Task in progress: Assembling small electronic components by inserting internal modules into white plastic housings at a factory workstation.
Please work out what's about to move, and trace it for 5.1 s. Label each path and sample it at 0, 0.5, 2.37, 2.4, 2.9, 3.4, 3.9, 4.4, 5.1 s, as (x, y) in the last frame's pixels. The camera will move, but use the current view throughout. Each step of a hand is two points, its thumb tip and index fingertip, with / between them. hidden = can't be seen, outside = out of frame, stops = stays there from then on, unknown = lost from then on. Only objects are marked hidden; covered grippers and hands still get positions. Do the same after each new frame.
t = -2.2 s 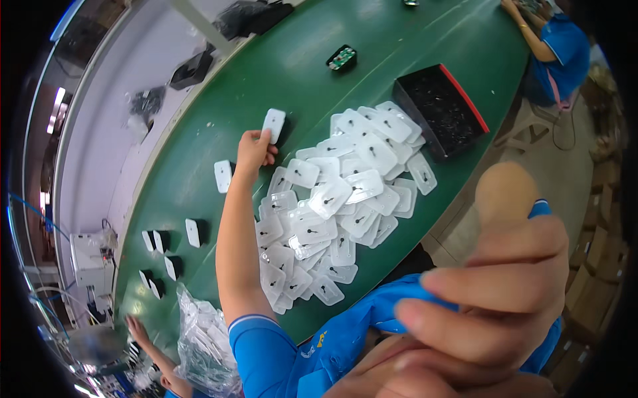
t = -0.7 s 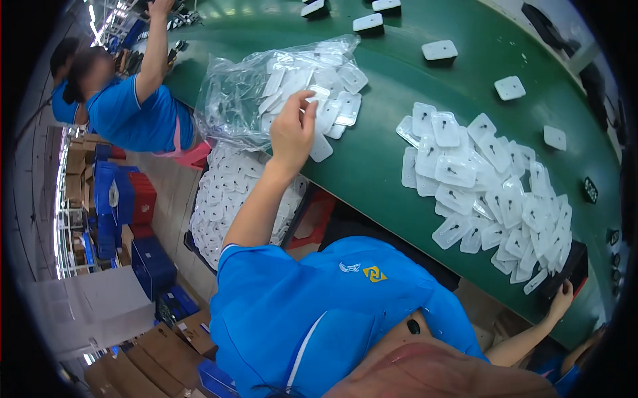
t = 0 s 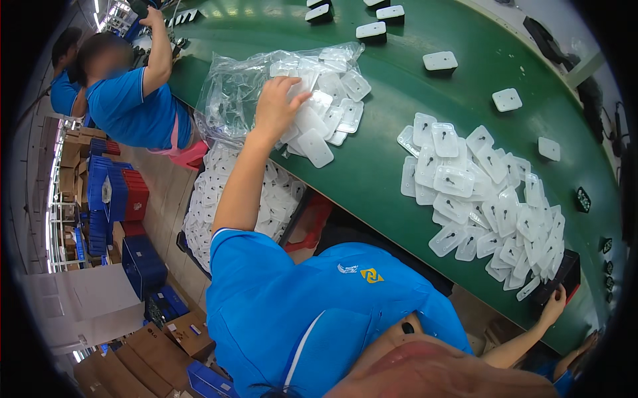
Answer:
translucent white plastic cover: hidden hidden (564, 155) (564, 155) (567, 154) (568, 154) (564, 167) (577, 175) (555, 166)
black housing with circuit board: (582, 200) (582, 200) (582, 200) (582, 200) (582, 200) (582, 200) (582, 200) (582, 200) (574, 179)
left hand: (296, 90)/(293, 79) (278, 79)/(279, 73) (540, 158)/(553, 141) (541, 156)/(553, 137) (544, 161)/(551, 137) (541, 157)/(546, 143) (542, 163)/(545, 145) (552, 137)/(554, 125) (557, 155)/(556, 151)
right hand: (556, 288)/(556, 287) (566, 293)/(566, 294) (555, 170)/(557, 170) (555, 169)/(558, 170) (551, 161)/(553, 170) (557, 163)/(562, 170) (547, 169)/(558, 166) (578, 170)/(579, 170) (571, 183)/(578, 180)

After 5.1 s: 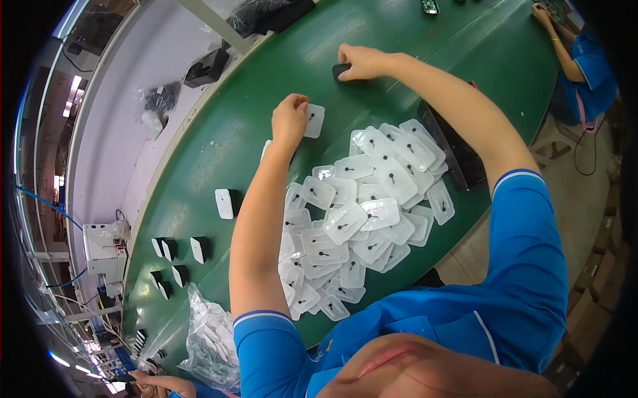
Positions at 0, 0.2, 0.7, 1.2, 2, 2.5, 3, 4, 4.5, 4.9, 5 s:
translucent white plastic cover: (312, 120) (317, 116) (322, 126) (318, 118) (312, 106) (306, 112) (289, 130) stops
black housing with circuit board: (342, 72) (352, 69) (318, 113) (320, 122) (318, 114) (315, 120) (312, 116) stops
left hand: (305, 107)/(303, 105) (316, 120)/(308, 107) (306, 134)/(303, 107) (303, 143)/(308, 120) (305, 123)/(297, 111) (299, 118)/(296, 126) (241, 161)/(230, 155) (223, 354)/(221, 350) (215, 346)/(210, 342) (215, 334)/(207, 333) (214, 333)/(207, 331)
right hand: (346, 78)/(344, 63) (361, 66)/(360, 56) (335, 106)/(319, 100) (332, 118)/(318, 113) (318, 99)/(310, 93) (456, 88)/(446, 80) (473, 141)/(467, 133) (490, 103)/(484, 97) (478, 122)/(472, 112) (438, 157)/(432, 147) (422, 166)/(417, 157)

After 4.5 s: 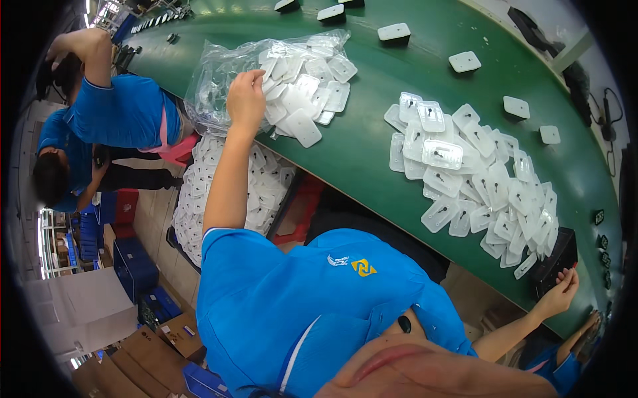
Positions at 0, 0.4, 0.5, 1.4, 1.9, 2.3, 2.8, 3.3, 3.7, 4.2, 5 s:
translucent white plastic cover: hidden hidden hidden (442, 107) (536, 111) (529, 126) (528, 123) (532, 120) (541, 106) (542, 102) (533, 98)
left hand: (259, 81)/(260, 73) (263, 77)/(257, 68) (264, 75)/(260, 66) (421, 121)/(441, 89) (520, 124)/(541, 122) (520, 111)/(529, 113) (521, 114)/(531, 112) (524, 115)/(536, 114) (520, 114)/(540, 108) (521, 115)/(541, 99) (519, 107)/(528, 85)
right hand: (570, 273)/(571, 268) (568, 254)/(568, 248) (565, 246)/(566, 240) (535, 184)/(538, 178) (536, 130)/(536, 132) (540, 122)/(543, 123) (536, 127)/(541, 122) (535, 130)/(539, 123) (538, 126)/(541, 127) (534, 124)/(535, 125) (525, 114)/(534, 119)

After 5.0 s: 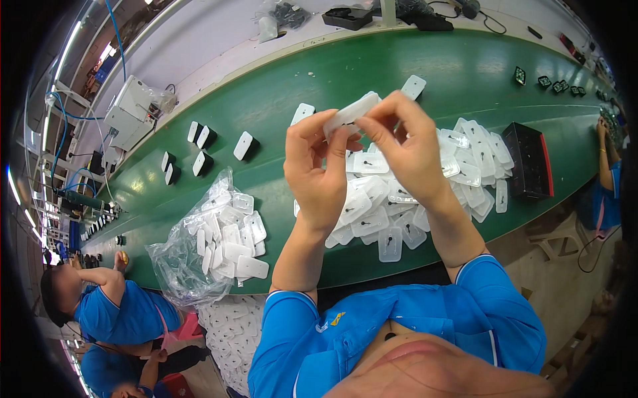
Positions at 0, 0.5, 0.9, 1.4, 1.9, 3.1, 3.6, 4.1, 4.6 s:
translucent white plastic cover: (352, 113) (362, 124) (364, 117) (428, 103) (444, 96) (449, 100) (446, 93) (443, 87) (451, 92)
black housing with circuit board: (519, 76) (519, 76) (519, 76) (519, 76) (512, 71) (449, 91) (447, 99) (447, 90) (458, 100)
small black button pin: hidden hidden (357, 114) (426, 99) (443, 94) hidden hidden hidden hidden
left hand: (347, 136)/(334, 113) (349, 138)/(340, 115) (342, 130)/(339, 112) (418, 88)/(421, 83) (444, 87)/(444, 84) (432, 96)/(446, 87) (430, 103)/(441, 93) (432, 93)/(433, 85) (445, 90)/(440, 92)
right hand: (360, 130)/(370, 126) (367, 133)/(376, 119) (371, 127)/(385, 118) (487, 75)/(493, 83) (509, 73)/(518, 72) (455, 101)/(449, 88) (450, 105)/(445, 94) (442, 85)/(439, 78) (468, 84)/(470, 75)

